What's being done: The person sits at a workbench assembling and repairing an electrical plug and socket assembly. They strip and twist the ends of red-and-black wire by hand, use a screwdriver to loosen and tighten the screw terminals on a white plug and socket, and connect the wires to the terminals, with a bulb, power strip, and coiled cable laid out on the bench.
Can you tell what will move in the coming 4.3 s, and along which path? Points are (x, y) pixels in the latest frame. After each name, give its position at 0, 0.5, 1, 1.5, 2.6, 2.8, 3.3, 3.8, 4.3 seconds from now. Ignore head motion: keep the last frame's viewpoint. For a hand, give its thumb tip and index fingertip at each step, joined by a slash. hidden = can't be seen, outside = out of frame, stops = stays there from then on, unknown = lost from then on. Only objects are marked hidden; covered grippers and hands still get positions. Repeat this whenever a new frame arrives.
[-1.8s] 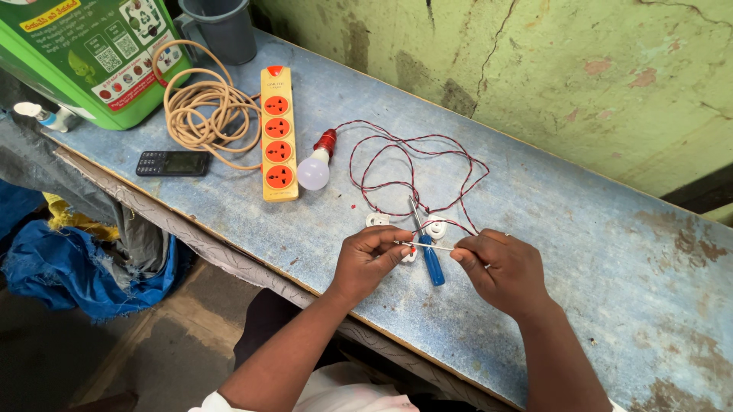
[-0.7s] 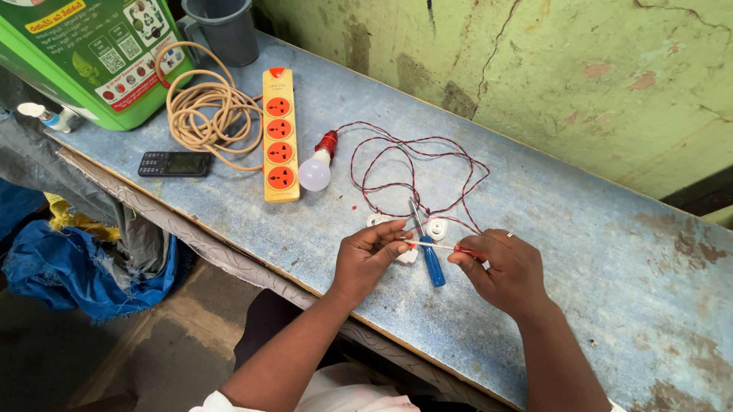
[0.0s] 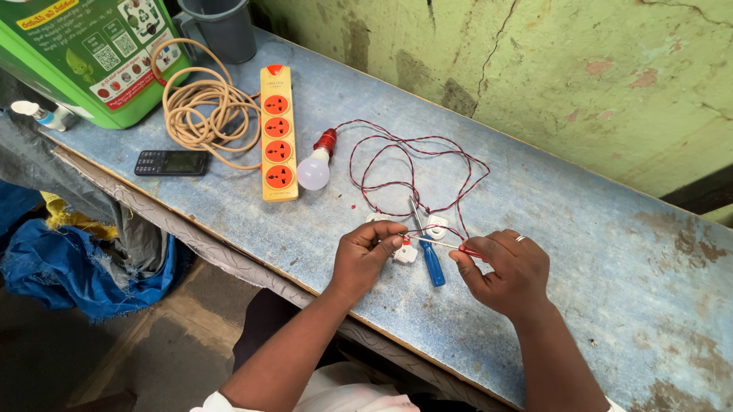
red-handled screwdriver: (460, 248) (459, 251) (455, 252) (449, 254) stops
right hand: (451, 252)/(467, 248) (448, 254)/(464, 252) (443, 256)/(461, 254) (436, 260)/(455, 255) (437, 259)/(450, 252) (445, 252)/(451, 253) (437, 257)/(452, 249) stops

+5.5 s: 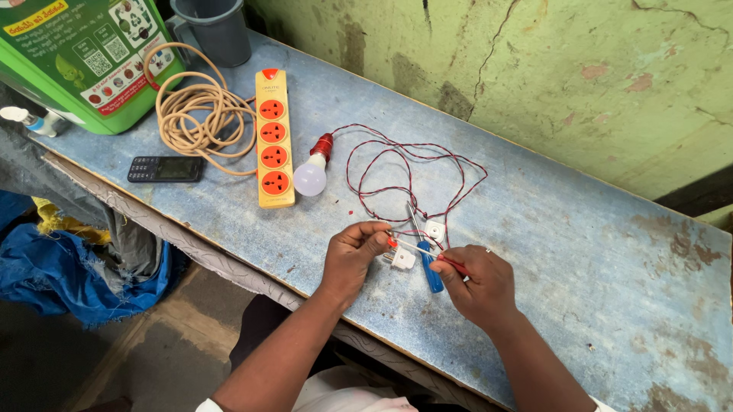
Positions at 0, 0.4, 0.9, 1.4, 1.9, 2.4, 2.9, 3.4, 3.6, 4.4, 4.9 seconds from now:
small red plug insert: (392, 241) (393, 241) (393, 243) (395, 242) (396, 243) (387, 237) (413, 257) stops
left hand: (386, 236)/(390, 229) (385, 237)/(392, 227) (387, 235)/(392, 229) (388, 238)/(391, 231) (390, 241)/(392, 232) (382, 229)/(389, 223) (408, 256)/(413, 245) (406, 257)/(411, 246) (408, 260)/(412, 245) (411, 267)/(416, 245) (412, 269)/(415, 253)
right hand: (429, 269)/(442, 259) (431, 266)/(447, 259) (429, 266)/(445, 259) (429, 267)/(443, 259) (433, 266)/(442, 260) (465, 244)/(464, 239) (421, 268)/(422, 256) (421, 261)/(420, 255) (419, 263)/(418, 252) (420, 266)/(419, 258) (429, 256)/(426, 250)

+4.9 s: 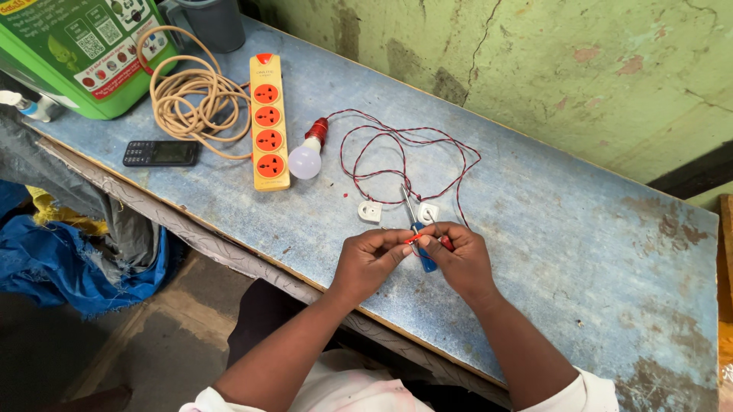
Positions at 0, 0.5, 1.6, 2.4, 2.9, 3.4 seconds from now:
red-handled screwdriver: (444, 243) (440, 256) (442, 248) (438, 251) (439, 247) (487, 313)
right hand: (425, 239)/(422, 233) (415, 250)/(416, 240) (419, 245)/(420, 238) (413, 249)/(415, 242) (417, 245)/(422, 233) (471, 304)/(475, 301)

